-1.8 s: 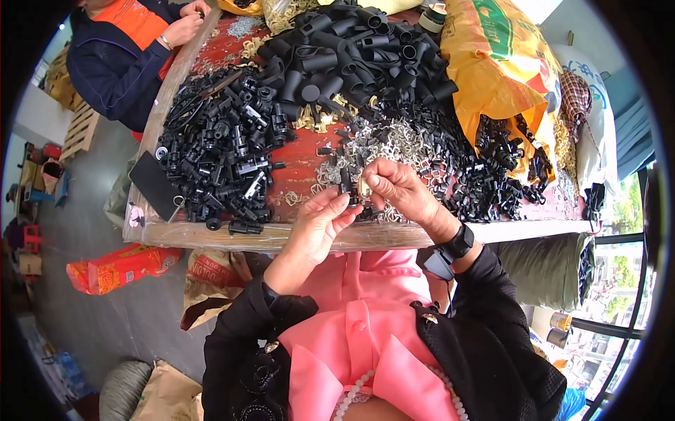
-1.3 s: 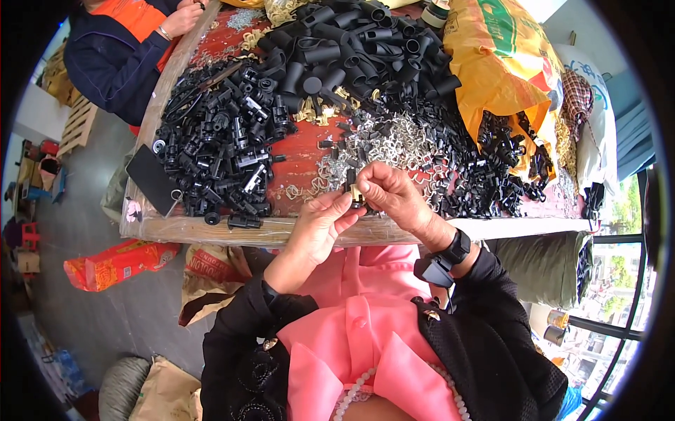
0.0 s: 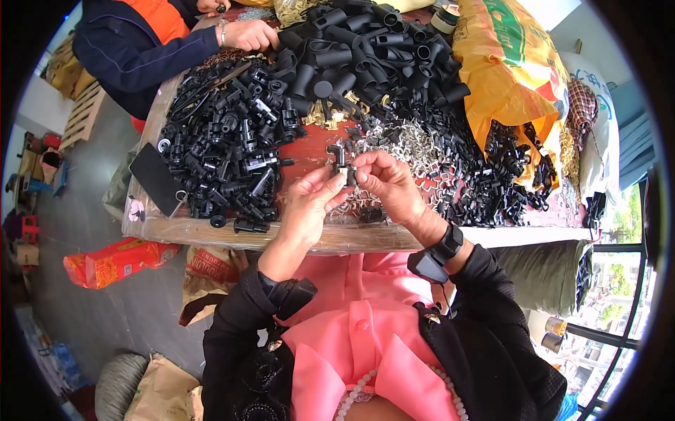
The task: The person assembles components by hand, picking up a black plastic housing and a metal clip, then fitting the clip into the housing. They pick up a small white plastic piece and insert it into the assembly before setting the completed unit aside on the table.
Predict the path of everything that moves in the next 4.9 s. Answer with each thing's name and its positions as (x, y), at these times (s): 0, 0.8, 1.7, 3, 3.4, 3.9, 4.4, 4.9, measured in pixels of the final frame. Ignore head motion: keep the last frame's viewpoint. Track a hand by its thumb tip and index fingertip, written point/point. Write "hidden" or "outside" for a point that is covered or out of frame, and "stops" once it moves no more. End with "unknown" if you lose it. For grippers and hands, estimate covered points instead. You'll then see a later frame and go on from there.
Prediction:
black plastic inner housing: (341, 164) (357, 195) (347, 192) (348, 205) (370, 232) (365, 243) hidden hidden
brass clip: (343, 174) hidden (344, 197) hidden hidden hidden hidden hidden
small black plastic insert: (351, 175) (359, 187) hidden hidden hidden hidden hidden hidden
matte black cylindrical sleeve: hidden hidden (370, 186) (378, 214) (391, 246) (386, 256) (379, 250) (382, 252)
left hand: (340, 177)/(343, 167) (345, 193)/(355, 196) (336, 187)/(343, 182) (364, 217)/(342, 171) (387, 245)/(362, 181) (360, 175)/(359, 140) (348, 167)/(368, 144) (359, 171)/(376, 135)
right hand: (360, 173)/(355, 167) (368, 197)/(368, 181) (384, 193)/(378, 175) (385, 231)/(385, 192) (390, 286)/(367, 214) (390, 315)/(360, 223) (379, 307)/(356, 212) (380, 306)/(370, 216)

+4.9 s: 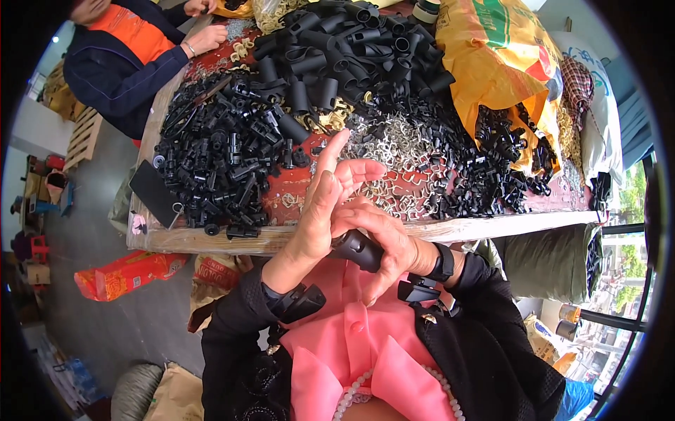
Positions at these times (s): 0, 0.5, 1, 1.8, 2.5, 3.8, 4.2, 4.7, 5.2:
matte black cylindrical sleeve: (360, 250) (370, 253) (392, 243) hidden hidden hidden hidden hidden hidden
black plastic inner housing: hidden hidden hidden (294, 160) (325, 196) (362, 186) (364, 185) (356, 178) (374, 187)
left hand: (319, 172)/(348, 134) (341, 179)/(361, 134) (393, 197)/(373, 151) (298, 163)/(295, 158) (331, 201)/(334, 182) (375, 187)/(372, 178) (377, 183)/(375, 179) (356, 174)/(362, 166) (358, 185)/(374, 179)
right hand: (364, 305)/(342, 215) (370, 307)/(360, 227) (388, 279)/(381, 231) (397, 201)/(396, 191) (373, 183)/(373, 178) (384, 181)/(380, 167) (387, 185)/(388, 163) (404, 202)/(386, 183) (384, 239)/(381, 196)

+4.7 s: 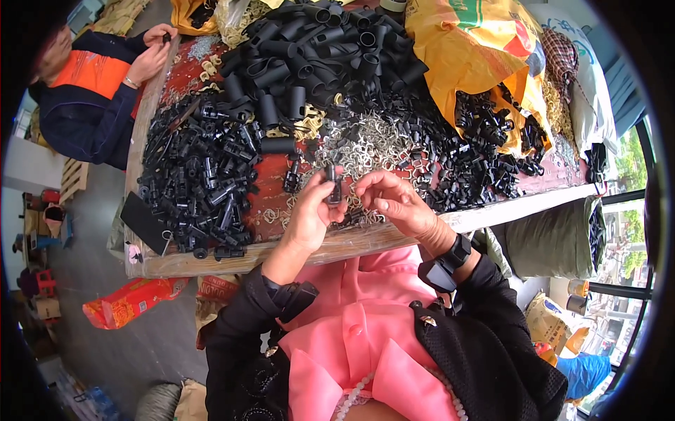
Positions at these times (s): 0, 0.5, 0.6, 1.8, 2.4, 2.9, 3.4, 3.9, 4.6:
black plastic inner housing: (333, 186) (350, 194) (352, 196) (337, 193) (340, 195) (316, 186) (308, 190) (315, 192) (323, 195)
left hand: (332, 182)/(338, 172) (333, 195)/(351, 185) (337, 199)/(354, 189) (322, 196)/(335, 194) (328, 199)/(340, 194) (305, 192)/(311, 190) (299, 196)/(305, 195) (304, 199)/(310, 197) (312, 201)/(317, 199)
right hand: (381, 207)/(362, 189) (365, 247)/(359, 203) (362, 249)/(356, 204) (385, 174)/(387, 165) (373, 193)/(377, 205) (360, 194)/(357, 186) (353, 182)/(353, 176) (360, 183)/(358, 177) (355, 179)/(359, 177)

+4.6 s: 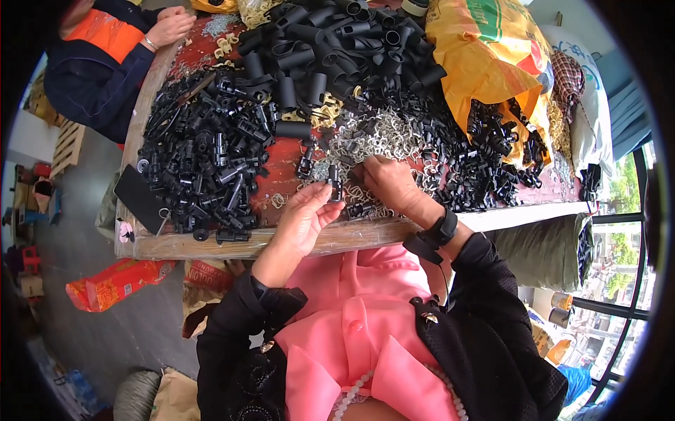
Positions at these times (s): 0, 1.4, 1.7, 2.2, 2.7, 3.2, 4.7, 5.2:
black plastic inner housing: (335, 184) (358, 201) (358, 197) (355, 194) (351, 188) (354, 182) (361, 193) (365, 200)
silver metal clip: hidden hidden hidden hidden (394, 175) (366, 196) (364, 201) hidden
left hand: (324, 189)/(329, 187) (346, 206)/(357, 199) (347, 206)/(359, 200) (340, 198)/(352, 198) (336, 194)/(348, 193) (339, 190)/(353, 185) (347, 201)/(357, 193) (351, 210)/(361, 205)
right hand: (365, 172)/(369, 170) (365, 213)/(368, 209) (362, 213)/(365, 207) (401, 181)/(404, 177) (393, 177)/(394, 180) (375, 198)/(371, 202) (372, 203)/(377, 200) (369, 214)/(376, 210)

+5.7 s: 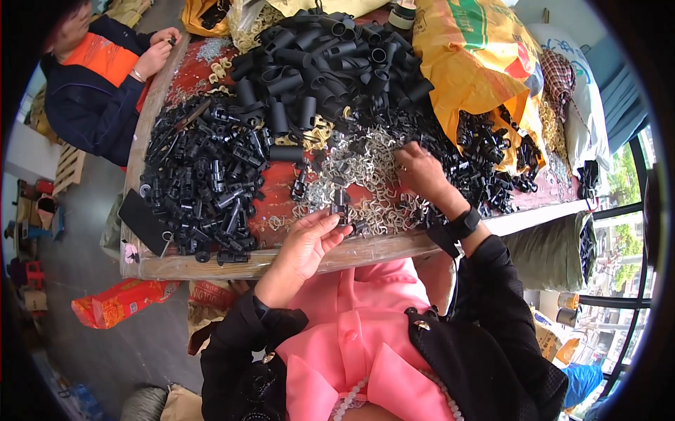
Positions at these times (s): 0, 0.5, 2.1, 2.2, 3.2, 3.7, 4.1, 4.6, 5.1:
black plastic inner housing: (340, 208) (329, 196) (343, 198) (345, 199) (333, 195) (333, 194) (343, 196) (348, 198) (327, 200)
brass clip: hidden hidden (356, 202) (354, 204) (334, 202) (334, 202) (342, 207) (348, 205) (325, 207)
small black plastic insert: hidden hidden hidden hidden hidden (358, 168) (345, 192) (351, 190) hidden
left hand: (330, 217)/(338, 214) (321, 208)/(326, 204) (334, 212)/(339, 199) (335, 212)/(341, 200) (326, 203)/(332, 198) (325, 204)/(331, 198) (336, 204)/(343, 195) (335, 201)/(347, 202) (318, 200)/(327, 198)
right hand: (399, 169)/(400, 162) (330, 142)/(332, 138) (364, 195)/(358, 198) (363, 197)/(357, 200) (353, 157)/(358, 147) (358, 172)/(357, 166) (352, 201)/(347, 187) (361, 188)/(361, 171) (349, 103)/(357, 83)

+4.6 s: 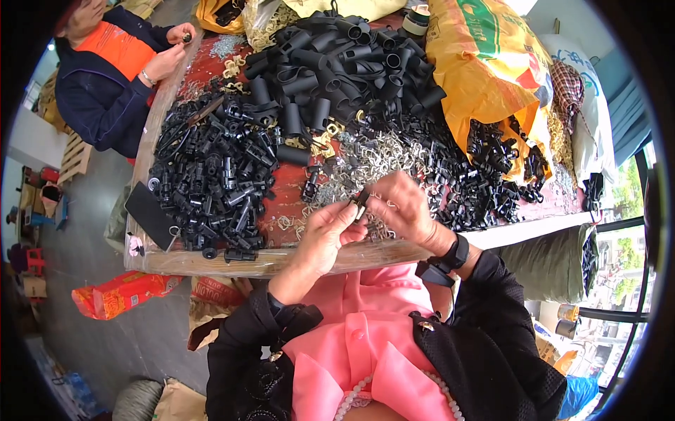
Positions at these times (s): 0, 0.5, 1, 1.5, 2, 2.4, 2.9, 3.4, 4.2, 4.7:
black plastic inner housing: (361, 204) (339, 205) (330, 191) (342, 220) (343, 224) (344, 226) hidden hidden hidden hidden
brass clip: (360, 212) (336, 212) (327, 200) (340, 228) hidden hidden hidden hidden hidden hidden
matte black cylindrical sleeve: hidden (369, 96) (363, 196) (376, 215) (375, 222) (371, 230) (392, 250) hidden hidden hidden
black plastic inner housing: (311, 185) (311, 185) (311, 185) (311, 185) (311, 185) (311, 185) (311, 185) (308, 185) (305, 199) (333, 216)
left hand: (348, 207)/(359, 208) (330, 205)/(338, 203) (317, 197)/(325, 190) (335, 218)/(342, 209) (345, 224)/(347, 211) (354, 225)/(352, 210) (373, 240)/(368, 212) (307, 196)/(294, 181) (312, 208)/(311, 201) (350, 221)/(346, 216)
right hand: (374, 195)/(375, 178) (364, 108)/(373, 89) (357, 214)/(358, 178) (370, 235)/(369, 198) (364, 242)/(360, 207) (364, 247)/(360, 208) (386, 283)/(369, 230) (487, 278)/(492, 266) (384, 193)/(384, 188) (387, 198)/(384, 190)

